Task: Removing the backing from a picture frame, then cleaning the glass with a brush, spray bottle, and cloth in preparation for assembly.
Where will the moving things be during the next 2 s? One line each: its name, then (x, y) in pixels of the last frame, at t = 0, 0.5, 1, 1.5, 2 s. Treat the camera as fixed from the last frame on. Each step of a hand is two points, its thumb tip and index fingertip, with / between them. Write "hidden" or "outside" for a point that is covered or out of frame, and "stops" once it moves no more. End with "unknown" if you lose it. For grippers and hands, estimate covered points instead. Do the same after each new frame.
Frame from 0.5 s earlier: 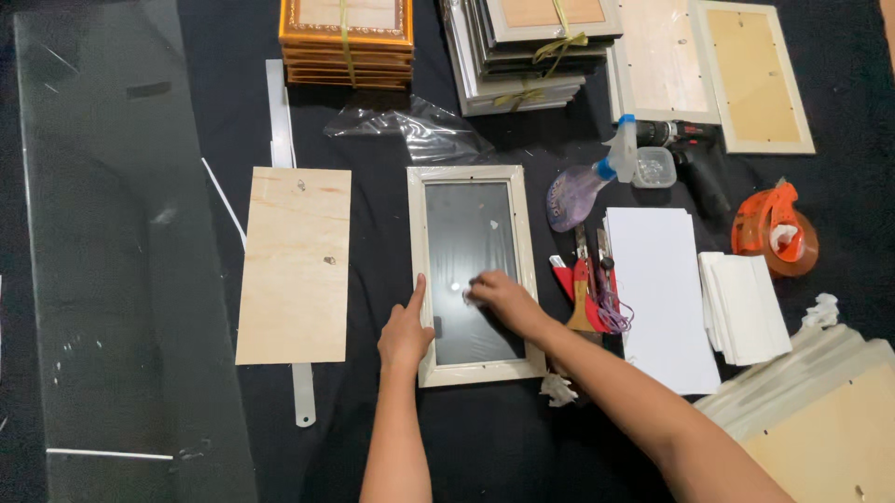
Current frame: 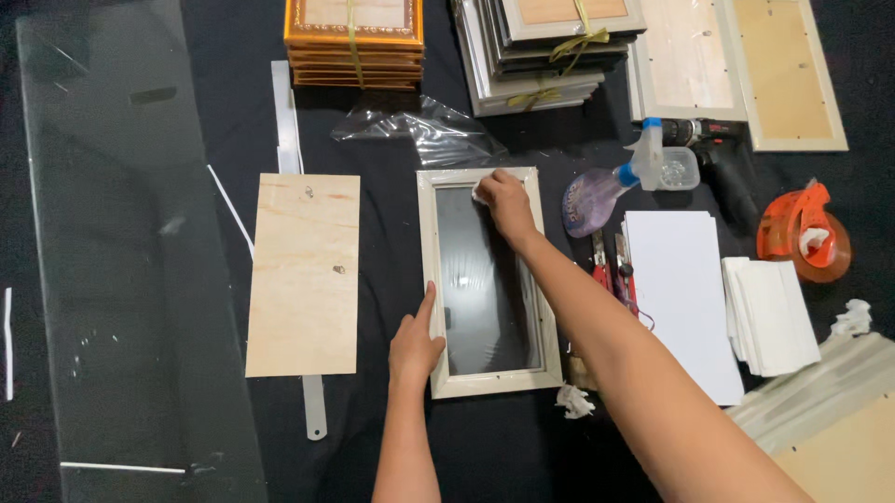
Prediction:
small white tissue wad: (481, 193) (500, 365) (496, 191) (503, 299) (499, 274)
right hand: (481, 192)/(483, 197) (508, 372)/(509, 375) (491, 187)/(495, 191) (504, 303)/(510, 306) (500, 272)/(504, 277)

